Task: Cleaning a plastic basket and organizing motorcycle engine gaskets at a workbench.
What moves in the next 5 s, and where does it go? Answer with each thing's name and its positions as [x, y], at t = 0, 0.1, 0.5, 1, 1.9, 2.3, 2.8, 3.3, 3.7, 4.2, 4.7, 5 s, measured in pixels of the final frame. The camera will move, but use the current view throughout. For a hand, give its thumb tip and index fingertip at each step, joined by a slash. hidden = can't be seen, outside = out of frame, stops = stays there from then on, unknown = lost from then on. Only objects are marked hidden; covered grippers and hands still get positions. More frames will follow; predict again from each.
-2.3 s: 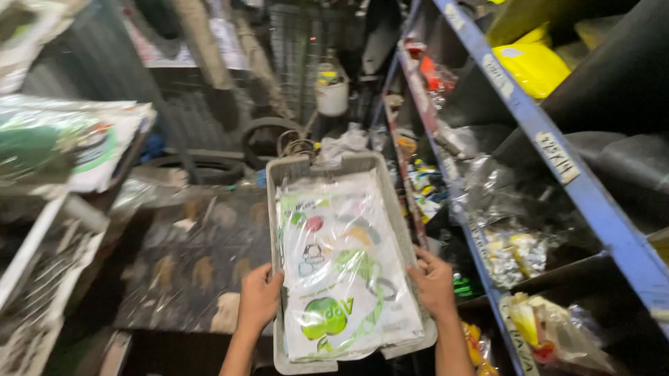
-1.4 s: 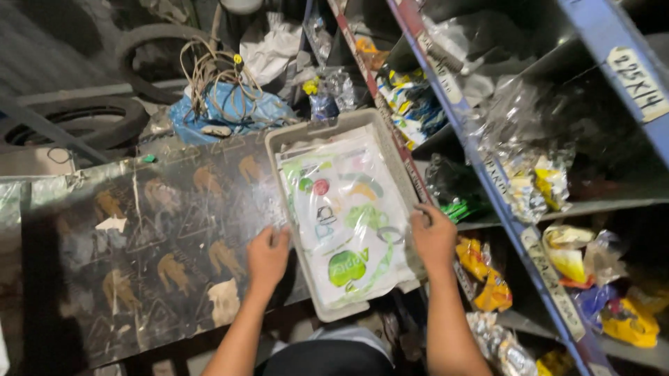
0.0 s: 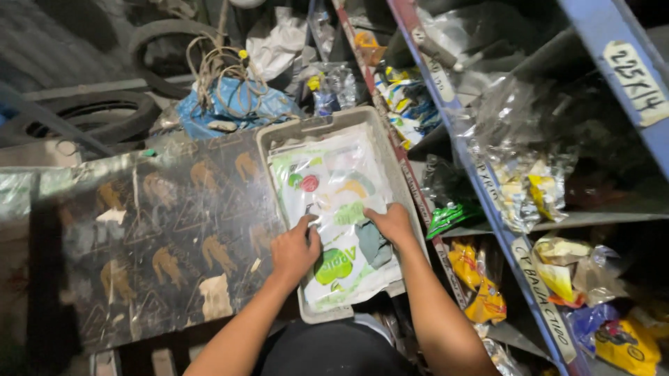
white perforated plastic basket: [343, 212] [343, 212] [343, 212] [343, 212] [346, 217] [353, 219] [321, 221] [214, 232] [130, 242] [214, 236] [277, 222] [312, 216]
stack of white gasket packets: [334, 217] [335, 215] [338, 213] [326, 218] [346, 217] [348, 218] [321, 217] [256, 202] [207, 218] [237, 214] [272, 209] [282, 199]
grey-green cleaning cloth: [373, 243] [374, 244] [380, 258] [367, 245] [397, 232] [406, 240] [373, 243] [256, 280] [182, 286] [282, 246] [273, 237] [268, 232]
left hand: [313, 231]/[315, 220] [311, 231]/[314, 220] [309, 231]/[313, 220] [305, 230]/[308, 220] [322, 247]/[318, 233] [314, 240]/[305, 219] [281, 240]/[270, 220] [257, 262]/[271, 203] [174, 226]/[199, 223] [243, 228]/[251, 215] [315, 206]/[318, 214] [317, 211]/[332, 193]
right hand: [364, 210]/[383, 211] [362, 210]/[385, 212] [374, 211]/[381, 213] [339, 203]/[346, 215] [403, 211]/[417, 199] [408, 209]/[415, 216] [361, 204]/[388, 215] [253, 233]/[266, 243] [176, 250]/[188, 250] [312, 200]/[305, 213] [364, 191]/[358, 188] [370, 198]/[371, 181]

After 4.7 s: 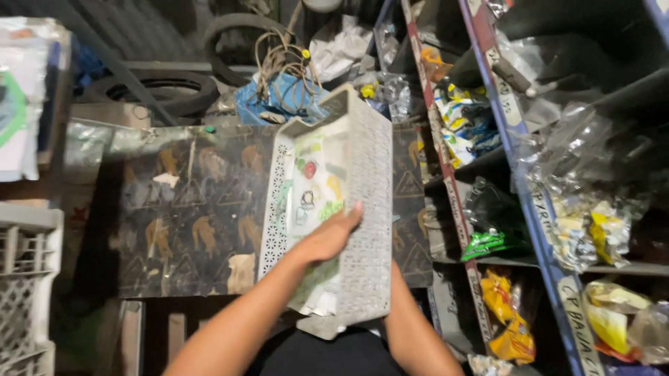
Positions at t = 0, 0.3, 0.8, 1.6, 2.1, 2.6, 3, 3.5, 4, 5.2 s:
white perforated plastic basket: [337, 209] [376, 210] [324, 199] [269, 206] [248, 210] [250, 211] [248, 210] [239, 214] [272, 207] [389, 182]
stack of white gasket packets: [319, 198] [332, 191] hidden hidden hidden hidden hidden [251, 214] stops
grey-green cleaning cloth: [321, 224] [316, 218] [308, 210] [204, 224] [185, 251] [189, 256] [187, 257] [196, 245] [269, 216] [440, 212]
left hand: [376, 200]/[368, 210] [379, 205]/[389, 192] [261, 204]/[280, 200] [205, 223]/[218, 221] [185, 223]/[193, 220] [191, 227]/[203, 233] [181, 224]/[197, 230] [170, 215]/[191, 230] [202, 201]/[209, 199] [377, 220]/[378, 213]
right hand: [411, 199]/[403, 195] [418, 206]/[421, 190] [314, 192]/[325, 177] [210, 209]/[221, 186] [190, 236]/[186, 224] [195, 240]/[189, 234] [193, 241]/[187, 235] [207, 232]/[201, 226] [276, 198]/[275, 192] [436, 215]/[438, 204]

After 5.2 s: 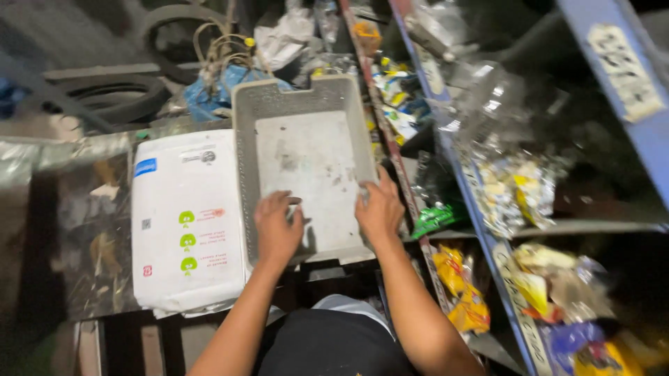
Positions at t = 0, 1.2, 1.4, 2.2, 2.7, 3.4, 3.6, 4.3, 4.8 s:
white perforated plastic basket: [307, 170] [323, 171] [325, 170] [319, 163] stops
stack of white gasket packets: [190, 221] [190, 221] [190, 221] [180, 215] [190, 216] [163, 215] [166, 219] [172, 219] [177, 218]
grey-green cleaning cloth: [364, 195] [380, 188] [350, 193] [184, 207] [233, 205] [207, 204] [182, 213] [174, 154] [186, 221]
left hand: [299, 211]/[300, 204] [288, 239]/[289, 206] [269, 235]/[279, 203] [155, 245]/[155, 219] [130, 219]/[135, 229] [147, 233]/[116, 218] [174, 233]/[151, 210] [186, 233]/[170, 213] [186, 238]/[171, 214]
right hand: [359, 198]/[361, 188] [376, 185]/[374, 177] [349, 184]/[349, 178] [184, 218]/[190, 197] [218, 204]/[241, 196] [217, 213]/[204, 197] [189, 227]/[182, 206] [166, 177]/[175, 155] [176, 247]/[182, 222]

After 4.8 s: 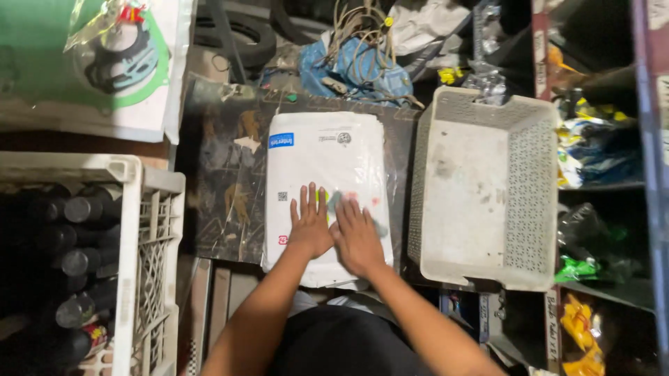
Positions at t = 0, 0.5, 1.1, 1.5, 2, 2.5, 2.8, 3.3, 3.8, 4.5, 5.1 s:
stack of white gasket packets: [328, 198] [323, 196] [325, 198] [327, 195] [351, 196] [340, 202] [344, 208] [347, 210] [352, 219] [337, 208] [337, 203]
grey-green cleaning cloth: [345, 207] [383, 201] [376, 225] [379, 222] [409, 221] [368, 223] [364, 204] [343, 162] [351, 146] [324, 147] [337, 166]
left hand: [336, 222]/[321, 192] [274, 202]/[261, 197] [288, 183]/[273, 183] [293, 171]/[272, 180] [296, 183]/[297, 188] [288, 212]/[275, 199] [355, 263]/[349, 233] [373, 285]/[369, 256] [371, 287]/[372, 263] [348, 273]/[351, 254] [331, 212]/[327, 188]
right hand: [334, 231]/[336, 205] [368, 222]/[382, 202] [354, 222]/[376, 217] [363, 210]/[376, 213] [361, 231]/[379, 208] [348, 238]/[342, 217] [360, 213]/[356, 197] [340, 183]/[338, 170] [338, 172]/[339, 146] [320, 174]/[318, 157] [339, 196]/[329, 180]

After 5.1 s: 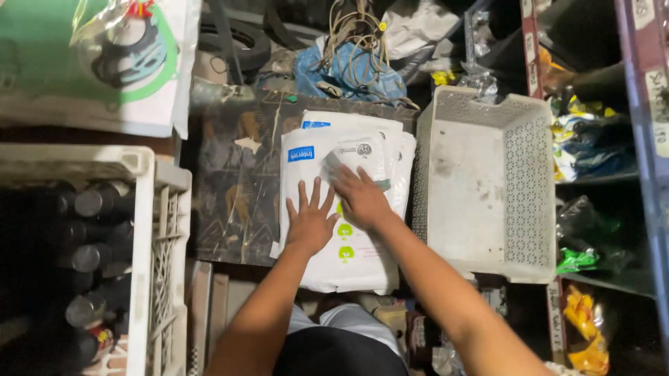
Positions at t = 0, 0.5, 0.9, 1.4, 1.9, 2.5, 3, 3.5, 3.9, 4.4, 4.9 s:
stack of white gasket packets: [343, 204] [342, 198] [343, 195] [332, 198] [341, 203] [357, 217] [350, 206] [343, 218] [343, 216] [345, 202] [340, 210]
grey-green cleaning cloth: [340, 168] [337, 146] [320, 127] [358, 168] [369, 197] [400, 188] [392, 255] [399, 252] [321, 278] [347, 264] [379, 245]
left hand: [337, 213]/[331, 190] [336, 215]/[331, 191] [333, 218]/[328, 198] [327, 208]/[324, 191] [346, 194]/[335, 189] [378, 218]/[387, 206] [286, 260]/[278, 254] [288, 273]/[276, 269] [300, 268]/[308, 264] [333, 271]/[329, 271] [303, 269]/[336, 277]
right hand: [342, 198]/[332, 182] [326, 161]/[326, 149] [309, 144]/[313, 133] [344, 195]/[347, 177] [362, 229]/[357, 204] [386, 214]/[388, 187] [369, 279]/[381, 255] [381, 281]/[388, 255] [314, 315]/[314, 285] [341, 301]/[342, 270] [367, 269]/[371, 253]

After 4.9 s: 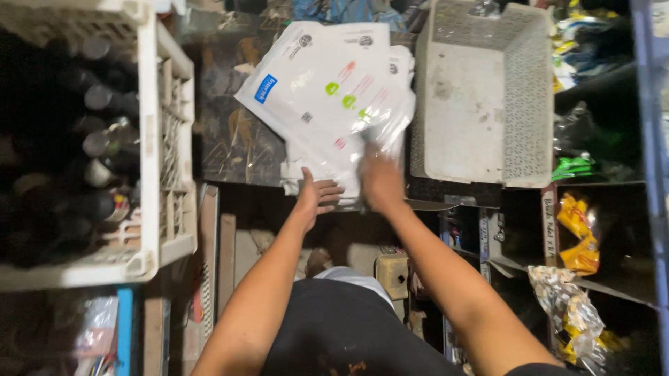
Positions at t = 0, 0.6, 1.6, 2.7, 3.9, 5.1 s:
stack of white gasket packets: [332, 110] [324, 112] [319, 98] [321, 106] [325, 101] [320, 105]
grey-green cleaning cloth: [371, 142] [377, 155] [366, 117] [335, 71] [293, 52] [349, 61]
left hand: [301, 167]/[334, 182] [322, 192]/[321, 162] [314, 186]/[318, 154] [334, 160]/[326, 152] [335, 145]/[329, 134] [331, 140]/[327, 129]
right hand: [361, 165]/[365, 153] [362, 182]/[370, 167] [356, 144]/[359, 124] [338, 108]/[331, 85] [291, 72]/[290, 62] [347, 95]/[340, 72]

